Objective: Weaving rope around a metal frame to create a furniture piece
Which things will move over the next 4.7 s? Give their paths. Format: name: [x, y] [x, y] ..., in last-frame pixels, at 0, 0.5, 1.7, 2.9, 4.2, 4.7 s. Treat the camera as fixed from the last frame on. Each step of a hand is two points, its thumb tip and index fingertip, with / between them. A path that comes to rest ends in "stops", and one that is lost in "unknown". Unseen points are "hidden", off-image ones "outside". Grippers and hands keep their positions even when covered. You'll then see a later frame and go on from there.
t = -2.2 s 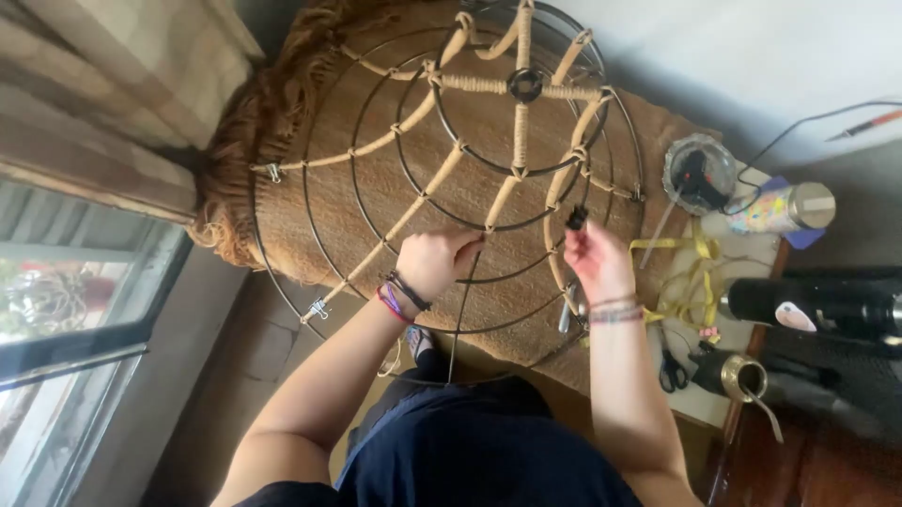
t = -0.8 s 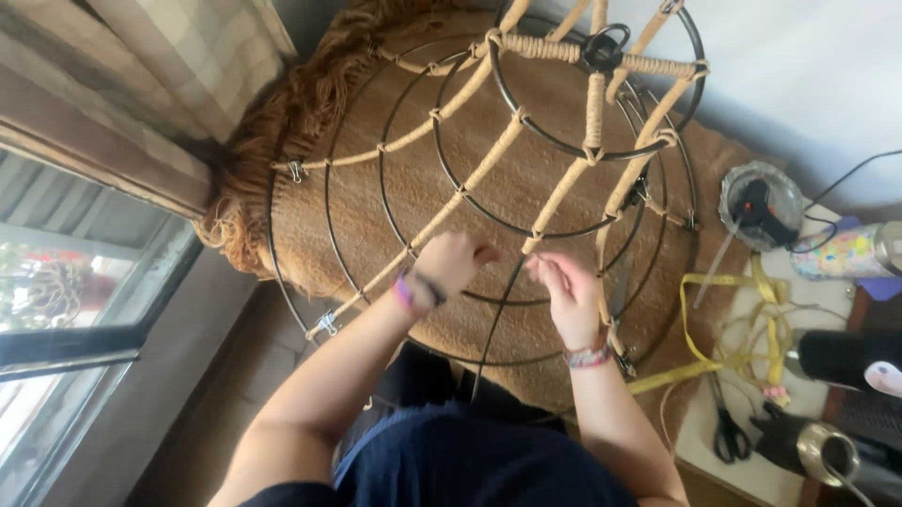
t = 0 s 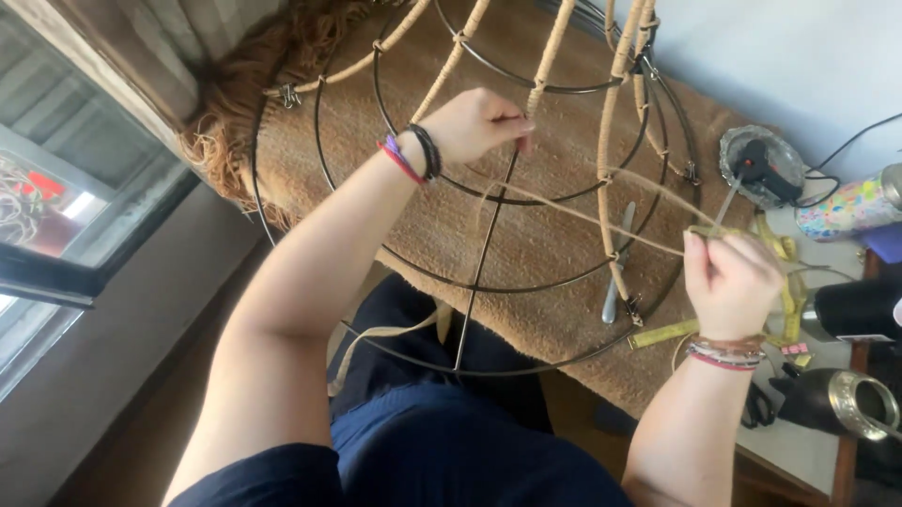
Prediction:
loose tan rope strand: [585, 215] [467, 225] [431, 178] [630, 270] [562, 309] [571, 207]
left hand: [530, 127]/[524, 152] [540, 159]/[538, 171] [307, 150]/[299, 185] [537, 188]/[527, 200] [495, 186]/[492, 218] [521, 232]/[527, 200]
right hand: [693, 232]/[710, 271] [565, 191]/[553, 182] [575, 154]/[561, 160] [777, 287]/[792, 345] [577, 339]/[590, 331] [595, 256]/[596, 209]

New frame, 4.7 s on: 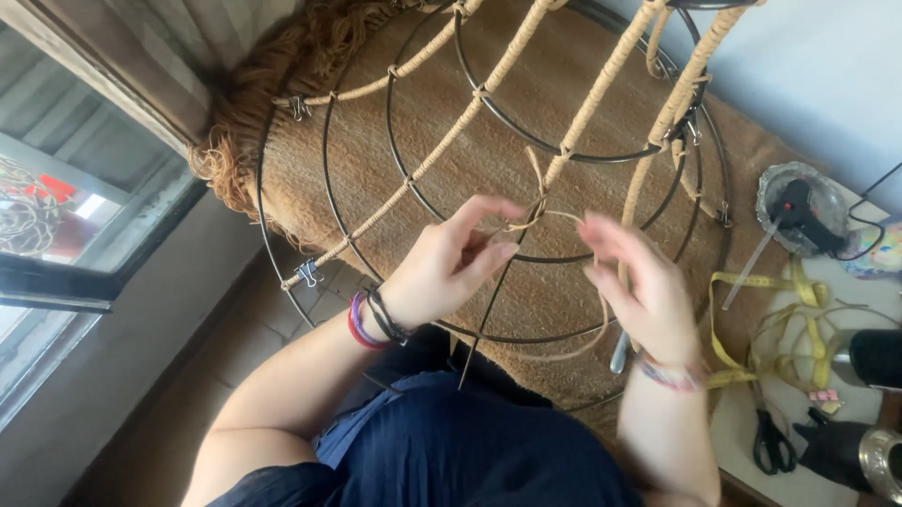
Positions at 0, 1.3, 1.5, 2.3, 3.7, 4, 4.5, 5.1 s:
loose tan rope strand: [564, 217] [559, 232] [531, 214] [556, 219] [528, 241] [517, 241] [531, 243] [530, 252]
left hand: [511, 243]/[517, 210] [495, 211]/[506, 239] [516, 240]/[517, 233] [506, 193]/[500, 197] [528, 200]/[518, 201] [495, 227]/[461, 264] [475, 203]/[472, 186] [521, 211]/[511, 219]
right hand: [589, 267]/[590, 219] [529, 325]/[527, 319] [593, 194]/[563, 144] [606, 258]/[593, 274] [553, 208]/[541, 213] [545, 215]/[538, 226] [573, 232]/[560, 243] [641, 225]/[634, 234]

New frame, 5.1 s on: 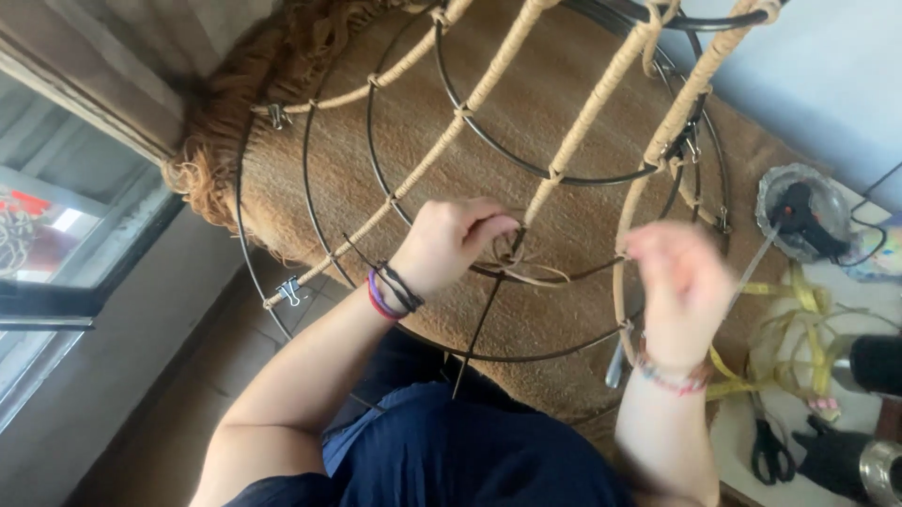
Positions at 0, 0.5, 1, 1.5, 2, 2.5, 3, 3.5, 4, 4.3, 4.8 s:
black binder clip: [681, 145] [687, 148] [545, 222] [529, 212] stops
loose tan rope strand: [524, 265] [524, 269] [523, 268] [514, 254] [516, 245] [517, 238] [500, 342] [522, 381] [485, 332] [481, 378] [481, 343]
left hand: [515, 222]/[505, 229] [512, 234]/[509, 238] [512, 217]/[501, 244] [431, 274]/[420, 245] [463, 215]/[458, 214] [507, 211]/[500, 196] [436, 265]/[433, 267] [478, 398]/[464, 392] [362, 323]/[366, 319] [490, 410]/[488, 346] [448, 345]/[444, 339]
right hand: [640, 236]/[632, 244] [706, 160]/[685, 154] [547, 229]/[560, 220] [600, 241]/[582, 229] [568, 264]/[556, 251] [544, 266]/[541, 253] [548, 345]/[549, 331] [556, 380]/[589, 382] [591, 358]/[613, 364] [494, 372]/[500, 371] [529, 349]/[529, 347]

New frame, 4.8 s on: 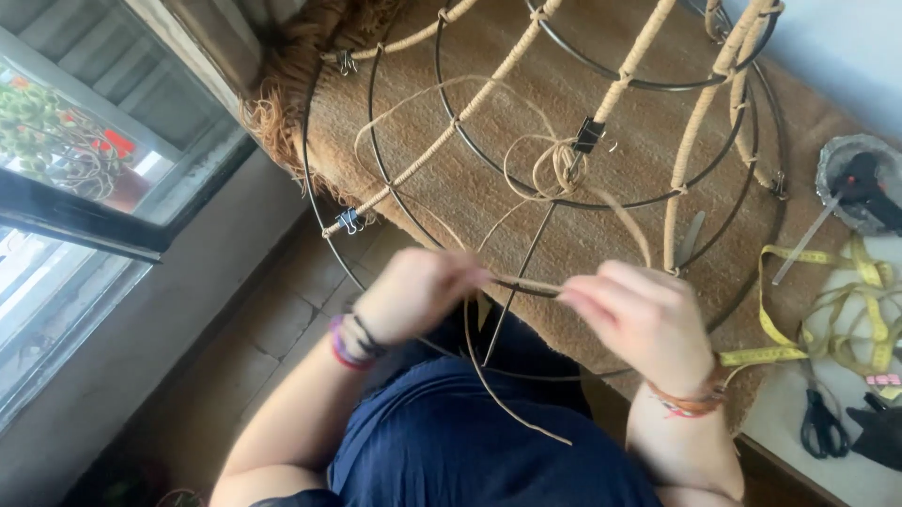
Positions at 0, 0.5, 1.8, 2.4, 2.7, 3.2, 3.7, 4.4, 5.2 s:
loose tan rope strand: [521, 283] [509, 296] [582, 258] [561, 304] [514, 347] [481, 264] [590, 220] [505, 292] [556, 252]
left hand: [489, 283]/[484, 281] [496, 315]/[510, 299] [565, 294]/[587, 253] [530, 316]/[500, 309] [491, 247]/[480, 241] [512, 301]/[507, 303] [501, 302]/[518, 251] [462, 286]/[453, 288] [565, 266]/[552, 247]
right hand: [570, 288]/[570, 288] [524, 304]/[532, 301] [578, 280]/[576, 272] [671, 287]/[696, 254] [684, 262]/[668, 219] [596, 291]/[617, 248] [550, 310]/[550, 308] [560, 317]/[564, 305] [567, 256]/[569, 256]

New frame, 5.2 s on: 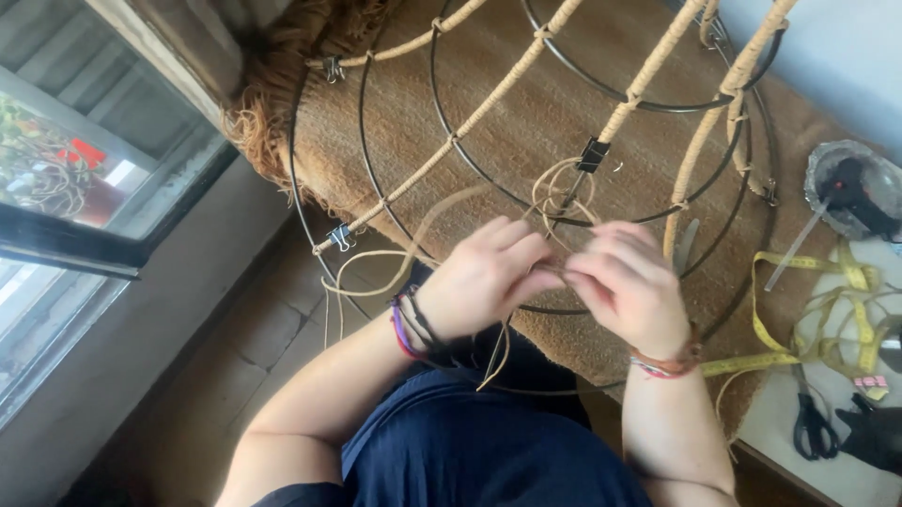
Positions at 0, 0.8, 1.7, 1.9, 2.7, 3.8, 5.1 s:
loose tan rope strand: [552, 263] [580, 314] [543, 317] [509, 276] [522, 281] [580, 300] [515, 274]
left hand: [563, 280]/[548, 259] [531, 309]/[512, 317] [511, 315]/[499, 309] [365, 232]/[352, 234] [441, 270]/[441, 264] [526, 273]/[535, 248] [400, 253]/[398, 252]
right hand: [563, 267]/[565, 266] [636, 320]/[645, 325] [577, 326]/[584, 319] [650, 303]/[670, 301] [604, 316]/[611, 313] [616, 306]/[641, 314] [623, 315]/[638, 314]

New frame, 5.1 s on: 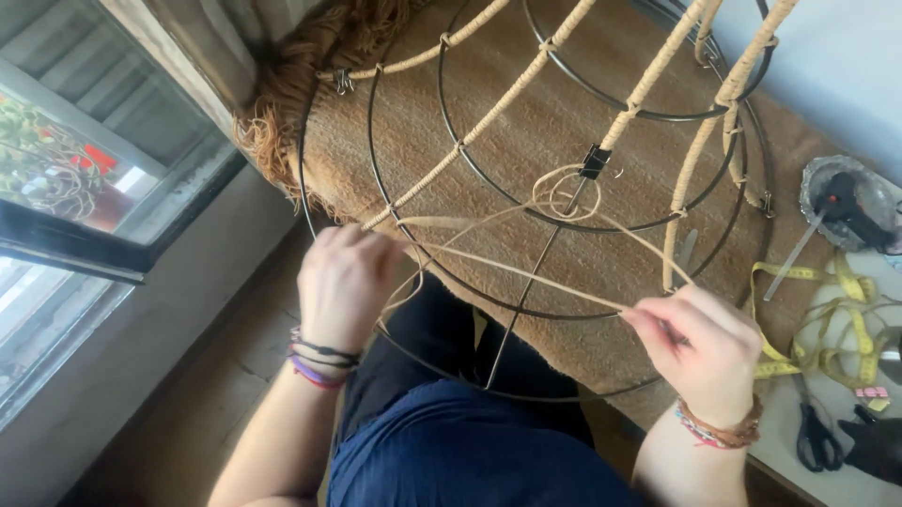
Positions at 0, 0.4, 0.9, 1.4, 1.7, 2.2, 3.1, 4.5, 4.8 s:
loose tan rope strand: [514, 272] [497, 269] [496, 246] [441, 259] [541, 190] [558, 258] [539, 309] [498, 293] [519, 297]
left hand: [403, 252]/[400, 251] [364, 239]/[350, 250] [365, 238]/[353, 240] [389, 222]/[394, 203] [570, 225]/[549, 212] [526, 246]/[527, 239] [443, 288]/[448, 283] [375, 256]/[367, 254] [436, 284]/[468, 274]
right hand: [618, 312]/[632, 311] [625, 301]/[632, 308] [616, 312]/[624, 312] [566, 329]/[564, 303] [567, 321]/[563, 294] [590, 262]/[605, 264] [617, 333]/[631, 334] [615, 325]/[626, 318] [578, 325]/[587, 320]

